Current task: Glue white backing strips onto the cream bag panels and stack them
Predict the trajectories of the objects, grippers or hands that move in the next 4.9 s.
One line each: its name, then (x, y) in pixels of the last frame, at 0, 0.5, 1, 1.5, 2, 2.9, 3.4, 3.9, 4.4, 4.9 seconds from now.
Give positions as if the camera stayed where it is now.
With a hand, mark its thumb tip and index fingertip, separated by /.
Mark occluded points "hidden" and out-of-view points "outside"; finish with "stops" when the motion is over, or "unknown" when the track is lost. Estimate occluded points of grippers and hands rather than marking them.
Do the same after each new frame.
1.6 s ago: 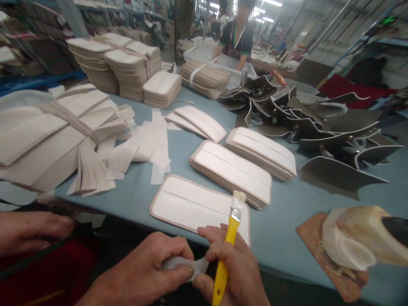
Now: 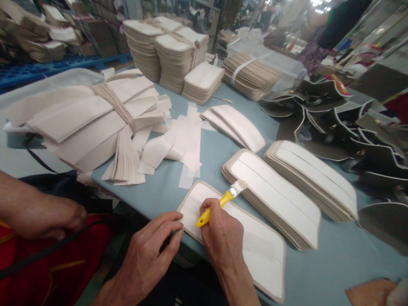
yellow-handled glue brush: (222, 202) (221, 202) (288, 234) (291, 238) (236, 213) (222, 195) stops
white backing strip: (229, 232) (234, 232) (230, 228) (238, 234) (233, 236) (232, 233) stops
left hand: (177, 230)/(182, 230) (187, 226)/(195, 209) (194, 228)/(197, 206) (183, 225)/(187, 217) (183, 226)/(188, 221) stops
right hand: (214, 215)/(205, 210) (211, 211)/(203, 209) (269, 230)/(265, 237) (265, 236)/(264, 244) (216, 221)/(218, 218) (209, 204)/(205, 205) (208, 205)/(204, 202) (207, 203)/(202, 201) (208, 203)/(207, 202) (209, 206)/(203, 201)

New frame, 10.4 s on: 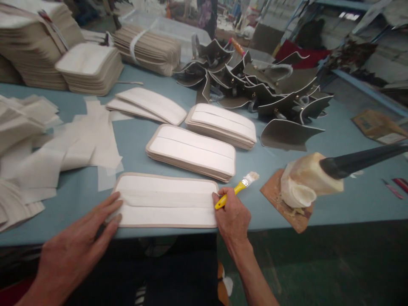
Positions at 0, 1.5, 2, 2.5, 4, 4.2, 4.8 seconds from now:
yellow-handled glue brush: (237, 190) (211, 206) (250, 202) (239, 149) (234, 217) (232, 220) (193, 211)
white backing strip: (168, 200) (161, 204) (161, 204) (161, 204) hidden hidden hidden
cream bag panel: (193, 149) (193, 149) (193, 149) (191, 145) (156, 204) (156, 206) (148, 206)
right hand: (216, 194)/(220, 194) (200, 214)/(192, 216) (223, 204)/(223, 206) (206, 169)/(217, 154) (205, 226)/(214, 225) (204, 229)/(211, 228) unknown

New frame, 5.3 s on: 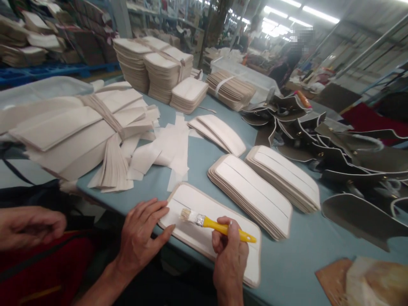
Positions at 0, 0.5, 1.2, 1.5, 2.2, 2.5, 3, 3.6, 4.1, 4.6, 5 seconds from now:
yellow-handled glue brush: (217, 226) (208, 215) (230, 231) (270, 253) (297, 268) (295, 264) (211, 223) (277, 263) (291, 272) (302, 285) (264, 254)
right hand: (235, 219)/(218, 224) (214, 207)/(207, 213) (232, 224)/(224, 229) (274, 246)/(263, 250) (301, 260)/(288, 265) (297, 262)/(285, 256) (209, 218)/(204, 226) (274, 254)/(268, 267) (288, 262)/(282, 275) (306, 274)/(289, 281) (260, 240)/(249, 249)

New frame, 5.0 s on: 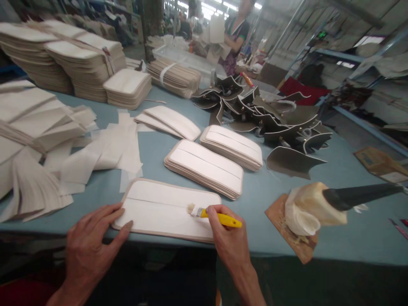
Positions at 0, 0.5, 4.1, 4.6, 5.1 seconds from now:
yellow-handled glue brush: (214, 216) (209, 210) (183, 214) (181, 230) (169, 225)
white backing strip: hidden hidden (87, 222) (140, 266) (143, 237)
left hand: (128, 220)/(125, 212) (126, 221)/(124, 213) (34, 184)/(88, 189) (136, 239)/(168, 244) (133, 235)/(144, 243)
right hand: (208, 206)/(205, 217) (201, 200)/(196, 211) (148, 226)/(148, 221) (142, 259)/(141, 258) (148, 227)/(150, 234)

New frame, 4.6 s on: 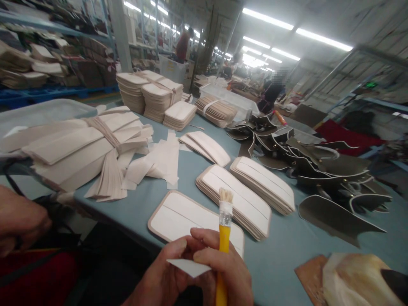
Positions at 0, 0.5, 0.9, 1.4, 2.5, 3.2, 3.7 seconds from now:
yellow-handled glue brush: (224, 248) (204, 240) (190, 214) (186, 212) (184, 207) stops
white backing strip: (190, 267) (181, 243) (197, 233) (198, 228) (202, 226) stops
left hand: (193, 242)/(209, 257) (176, 238)/(177, 249) (159, 229)/(157, 236) (155, 229)/(159, 222) (156, 203)/(162, 201) (158, 205)/(165, 203) (165, 206)/(166, 209)
right hand: (193, 261)/(188, 261) (188, 235)/(186, 243) (178, 214)/(177, 216) (178, 211)/(177, 216) (182, 212)/(177, 210) stops

